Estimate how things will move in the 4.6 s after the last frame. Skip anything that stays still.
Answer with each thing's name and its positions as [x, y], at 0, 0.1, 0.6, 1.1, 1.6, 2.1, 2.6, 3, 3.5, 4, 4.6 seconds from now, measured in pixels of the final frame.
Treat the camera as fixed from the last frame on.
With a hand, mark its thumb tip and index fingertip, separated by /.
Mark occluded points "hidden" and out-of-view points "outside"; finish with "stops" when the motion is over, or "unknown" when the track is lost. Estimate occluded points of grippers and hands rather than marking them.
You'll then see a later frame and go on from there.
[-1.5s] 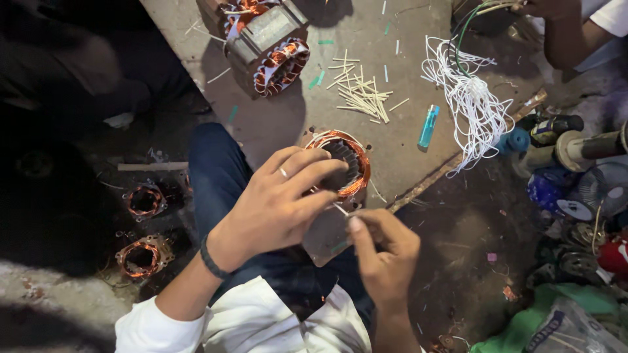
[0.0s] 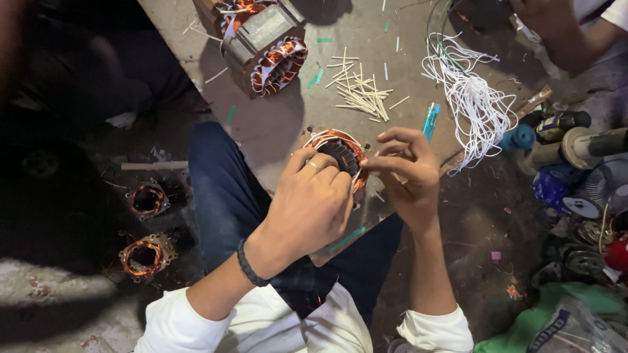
thin cream insulation sleeve: hidden hidden hidden hidden hidden [402, 241] [407, 248] [405, 247] [407, 248] [398, 248] [385, 251]
left hand: [351, 193]/[341, 190] [351, 192]/[340, 191] [328, 236]/[353, 196] [341, 268]/[338, 250] [335, 241]/[339, 241] [355, 244]/[354, 239] [353, 253]/[359, 242] [354, 254]/[359, 244] [356, 252]/[360, 244] [361, 252]/[362, 244] [360, 256]/[348, 242]
right hand: [372, 168]/[365, 161] [370, 164]/[366, 160] [408, 141]/[410, 132] [355, 111]/[356, 99] [408, 122]/[408, 116] [396, 238]/[399, 237] [405, 242]/[410, 240] [405, 245]/[407, 239] [408, 246]/[410, 241] [397, 257]/[402, 242] [381, 249]/[389, 246]

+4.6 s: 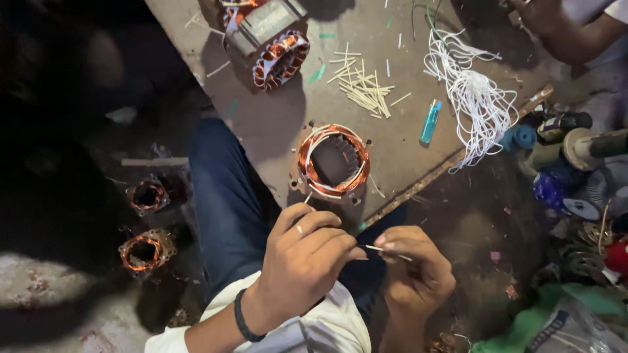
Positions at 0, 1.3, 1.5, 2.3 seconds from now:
thin cream insulation sleeve: [389, 252] [342, 203] stops
left hand: [363, 257]/[351, 243] [327, 246]/[346, 218] [338, 246]/[351, 231] [341, 223]/[347, 210]
right hand: [384, 249]/[393, 246] [346, 243]/[360, 224] [361, 227]/[365, 223] [349, 246]/[349, 236]

